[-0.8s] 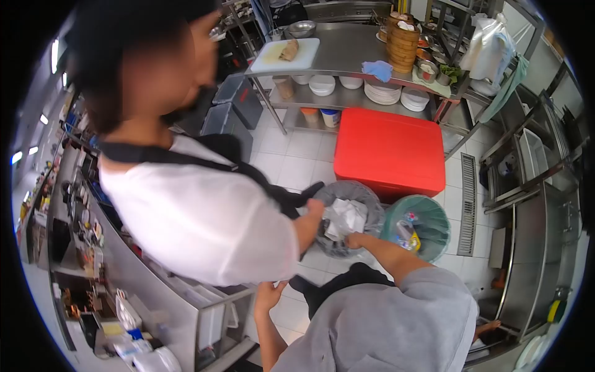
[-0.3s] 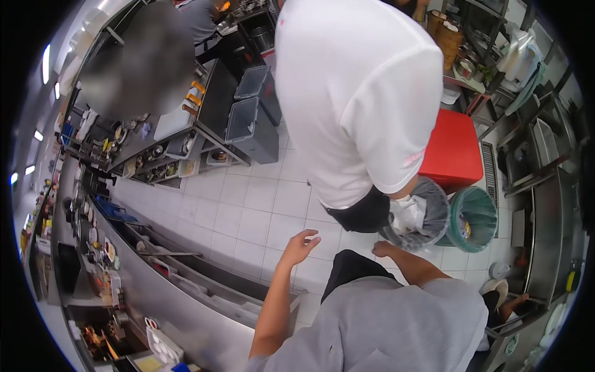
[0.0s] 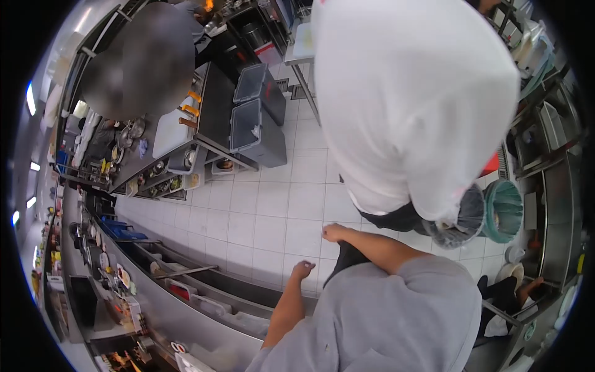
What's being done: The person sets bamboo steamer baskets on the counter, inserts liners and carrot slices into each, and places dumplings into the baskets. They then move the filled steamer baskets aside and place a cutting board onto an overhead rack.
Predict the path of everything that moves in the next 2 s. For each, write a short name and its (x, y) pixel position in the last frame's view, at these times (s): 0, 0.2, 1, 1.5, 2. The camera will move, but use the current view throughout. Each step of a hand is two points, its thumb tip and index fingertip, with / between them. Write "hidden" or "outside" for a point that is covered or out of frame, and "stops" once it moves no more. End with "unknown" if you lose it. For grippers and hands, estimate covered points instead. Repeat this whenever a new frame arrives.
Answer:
left hand: (317, 263)/(310, 264) (282, 266)/(282, 268) (263, 121)/(262, 121) (370, 56)/(372, 54) (381, 58)/(385, 53)
right hand: (323, 236)/(325, 233) (291, 195)/(294, 194) (352, 139)/(355, 142) (406, 143)/(406, 148) (408, 120)/(408, 127)

